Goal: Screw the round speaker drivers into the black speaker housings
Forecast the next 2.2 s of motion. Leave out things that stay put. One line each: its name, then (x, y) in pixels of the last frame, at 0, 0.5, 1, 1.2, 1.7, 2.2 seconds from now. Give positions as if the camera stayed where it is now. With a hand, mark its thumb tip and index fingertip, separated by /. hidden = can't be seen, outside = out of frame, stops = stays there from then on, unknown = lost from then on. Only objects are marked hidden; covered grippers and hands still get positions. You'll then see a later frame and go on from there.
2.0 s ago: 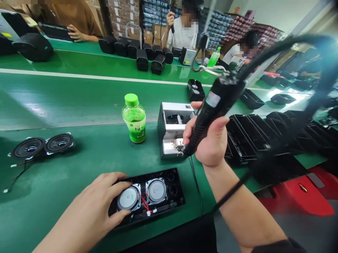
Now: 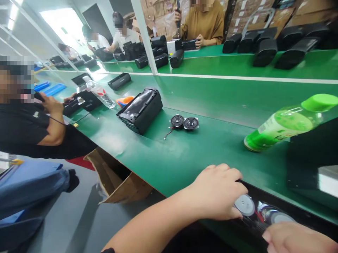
black speaker housing with two drivers: (267, 214) (263, 210) (254, 204) (263, 206) (284, 219) (281, 218)
left hand: (241, 217)/(240, 195) (234, 230)/(222, 162) (229, 209)/(219, 159) (236, 210)/(229, 163) (250, 228)/(238, 166) (252, 234)/(239, 167)

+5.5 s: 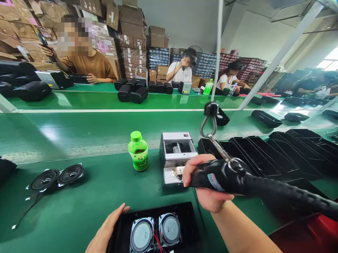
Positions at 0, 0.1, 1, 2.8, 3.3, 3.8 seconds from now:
black electric screwdriver: (219, 176) (217, 183) outside hidden hidden hidden
black speaker housing with two drivers: (156, 232) (154, 233) (159, 241) (153, 218) (157, 226) (163, 236)
left hand: (127, 227)/(123, 195) (126, 230)/(124, 197) outside/(126, 207) outside/(138, 203) unknown

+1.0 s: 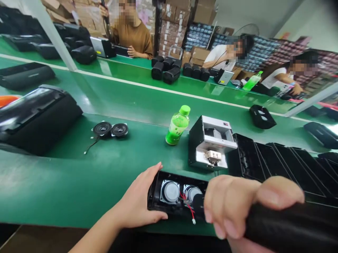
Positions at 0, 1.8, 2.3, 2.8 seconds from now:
black speaker housing with two drivers: (182, 197) (174, 182) (179, 188) (187, 195)

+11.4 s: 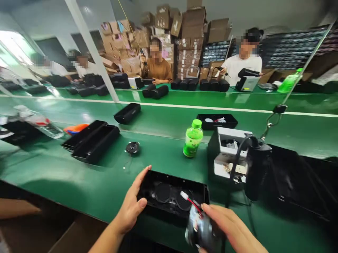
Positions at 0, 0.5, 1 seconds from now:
black speaker housing: (173, 195) (176, 203) (177, 202)
left hand: (145, 200)/(148, 170) (158, 207)/(158, 177) (157, 206)/(158, 177)

